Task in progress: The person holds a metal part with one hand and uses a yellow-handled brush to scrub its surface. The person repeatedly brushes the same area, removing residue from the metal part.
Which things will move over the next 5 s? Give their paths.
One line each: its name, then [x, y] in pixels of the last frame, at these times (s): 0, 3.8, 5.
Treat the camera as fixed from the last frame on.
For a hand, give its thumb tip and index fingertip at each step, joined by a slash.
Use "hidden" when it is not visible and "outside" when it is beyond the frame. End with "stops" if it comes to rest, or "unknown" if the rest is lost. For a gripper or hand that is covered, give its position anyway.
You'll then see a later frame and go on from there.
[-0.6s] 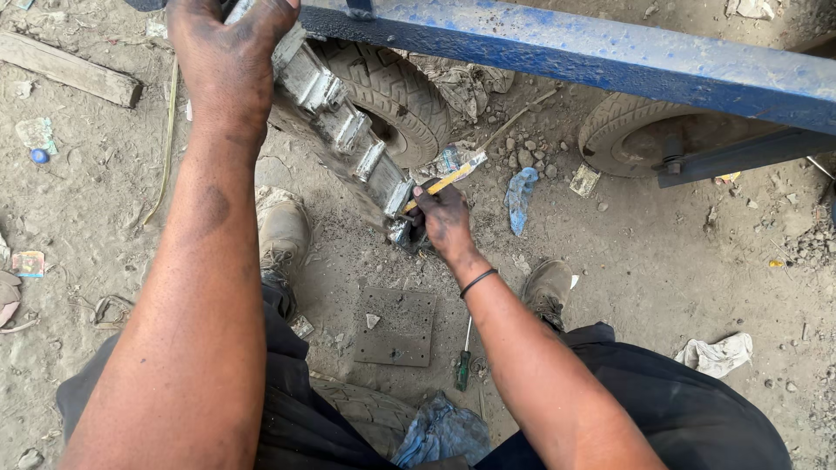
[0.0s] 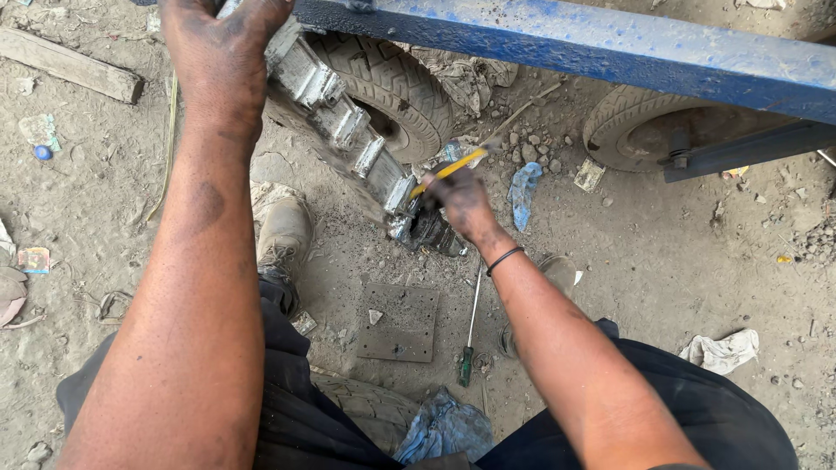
long silver metal part: [340, 128] hidden [389, 206]
thin yellow scraping tool: [449, 170] [458, 200] [530, 133]
right hand: [424, 180]/[424, 189] [427, 205]/[429, 209] [500, 148]/[495, 140]

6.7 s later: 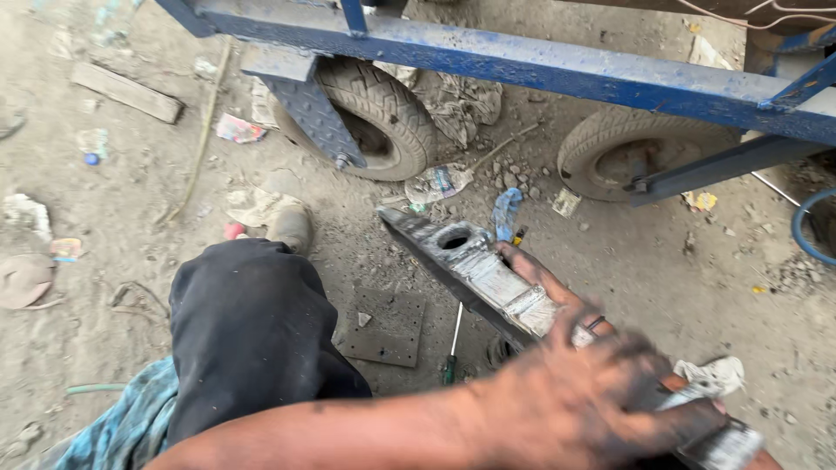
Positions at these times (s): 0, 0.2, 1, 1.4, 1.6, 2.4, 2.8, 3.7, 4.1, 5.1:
long silver metal part: [522, 303] [541, 295] [372, 193] [454, 158] [523, 217] [404, 188] [422, 167] [410, 155] [413, 156] [403, 150]
thin yellow scraping tool: [517, 239] [520, 228] [644, 210] [612, 189] [611, 193] [488, 204] [492, 192] [496, 188] [494, 188] [461, 203]
left hand: [608, 437]/[642, 393] [421, 227]/[392, 201] [59, 36]/[107, 39] [461, 146]/[402, 107] [523, 231]/[501, 188] [383, 159]/[327, 102] [404, 136]/[370, 85] [400, 127]/[378, 67] [396, 124]/[375, 65] [404, 108]/[370, 62]
right hand: [554, 272]/[527, 285] [534, 255]/[507, 270] [636, 185]/[603, 203] [592, 183]/[588, 185] [594, 176]/[597, 176] [458, 203]/[455, 203] [461, 222]/[456, 220] [456, 198]/[451, 195] [450, 202]/[450, 199] [435, 199]/[442, 204]

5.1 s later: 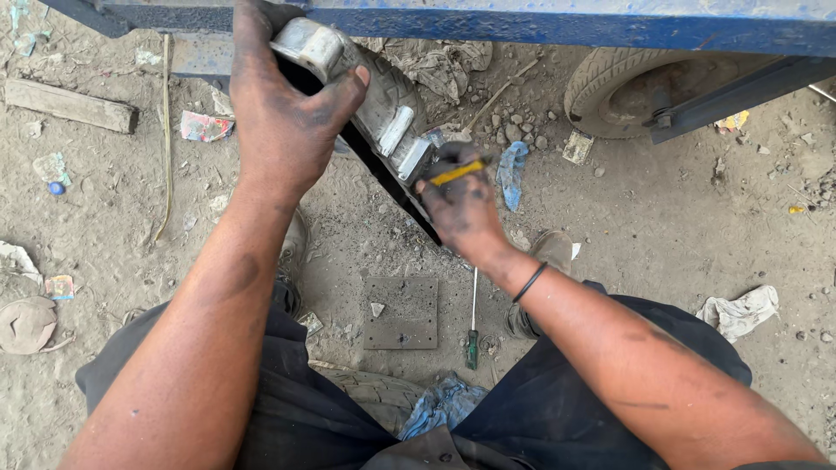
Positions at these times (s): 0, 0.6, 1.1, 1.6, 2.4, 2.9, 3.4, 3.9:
long silver metal part: [372, 128] [383, 130] [384, 119] [376, 118] [385, 118] [382, 115] [388, 126] [390, 122]
thin yellow scraping tool: [457, 172] [483, 179] [479, 180] [481, 181] [482, 169] [484, 168] [493, 172] [486, 161]
left hand: [365, 71]/[305, 12] [361, 59]/[296, 12] [357, 54]/[289, 10] [351, 55]/[281, 27] [350, 59]/[283, 26] [349, 54]/[283, 29] [347, 65]/[287, 35] [363, 67]/[296, 41]
right hand: [427, 171]/[435, 176] [437, 175]/[433, 186] [436, 176]/[428, 187] [436, 173]/[424, 187] [439, 168]/[427, 181] [439, 167]/[426, 179] [447, 163]/[437, 176] [436, 152]/[423, 167]

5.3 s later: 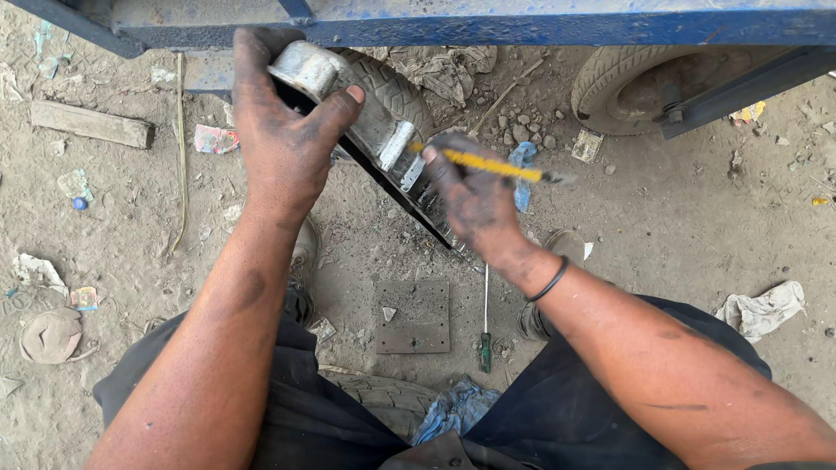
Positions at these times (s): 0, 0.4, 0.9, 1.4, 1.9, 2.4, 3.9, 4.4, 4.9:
long silver metal part: [376, 141] [376, 138] [381, 141] [383, 142] [386, 143] [386, 144] [399, 142] [398, 143] [412, 145]
thin yellow scraping tool: [486, 163] [485, 156] [462, 118] [458, 104] [475, 109] [460, 108] [447, 118] [424, 153] [470, 89]
left hand: [356, 92]/[301, 48] [350, 93]/[295, 55] [355, 97]/[300, 62] [364, 91]/[305, 53] [365, 91]/[304, 54] [374, 88]/[310, 49] [383, 91]/[326, 52] [385, 90]/[324, 56] [395, 93]/[334, 57]
right hand: [425, 157]/[418, 164] [424, 149]/[419, 159] [415, 147]/[417, 168] [412, 151]/[414, 162] [414, 145]/[422, 164] [416, 145]/[426, 152] [432, 145]/[439, 157] [418, 161]/[431, 173] [442, 141]/[452, 155]

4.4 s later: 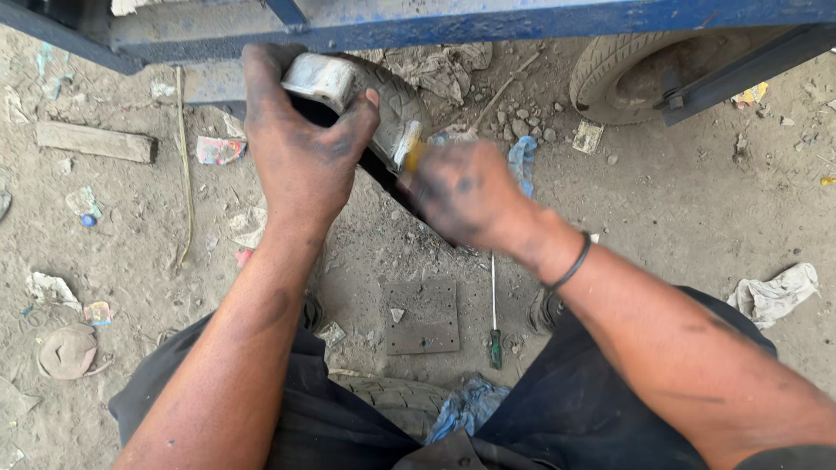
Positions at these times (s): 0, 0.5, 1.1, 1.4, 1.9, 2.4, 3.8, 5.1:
thin yellow scraping tool: [415, 154] [459, 87] [434, 132] [420, 152] [425, 143] [456, 94] [422, 97] [423, 97]
right hand: [409, 163]/[423, 174] [433, 141]/[444, 155] [441, 155]/[431, 160] [436, 155]/[437, 160] [427, 157]/[431, 165] [425, 152]/[425, 155] [424, 152]/[415, 158] [433, 150]/[421, 150]

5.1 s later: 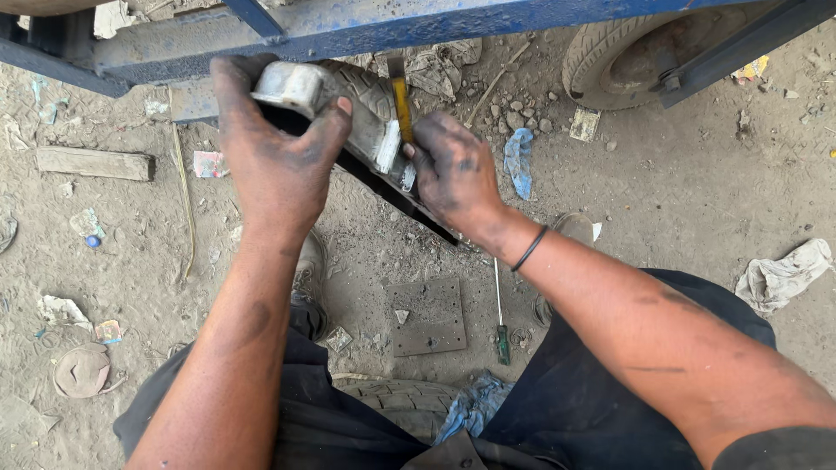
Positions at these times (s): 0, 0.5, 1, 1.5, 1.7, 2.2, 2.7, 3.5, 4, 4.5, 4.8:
thin yellow scraping tool: [401, 104] [403, 95] [465, 75] [488, 132] [481, 163] [482, 164] [477, 158] [455, 189] [484, 146] [472, 147] [474, 147]
left hand: [335, 109]/[272, 77] [341, 108]/[278, 79] [350, 127]/[292, 71] [354, 122]/[290, 84] [352, 115]/[289, 83] [354, 118]/[289, 89] [349, 113]/[283, 82] [349, 124]/[289, 86] [357, 120]/[297, 78] stops
right hand: [416, 156]/[403, 157] [416, 152]/[408, 152] [427, 135]/[432, 141] [415, 138]/[419, 154] [407, 154]/[411, 179] [411, 150]/[408, 161] [405, 154]/[406, 158] [387, 172]/[385, 181] [404, 159]/[402, 179] [409, 148]/[403, 172] [412, 147]/[406, 167]

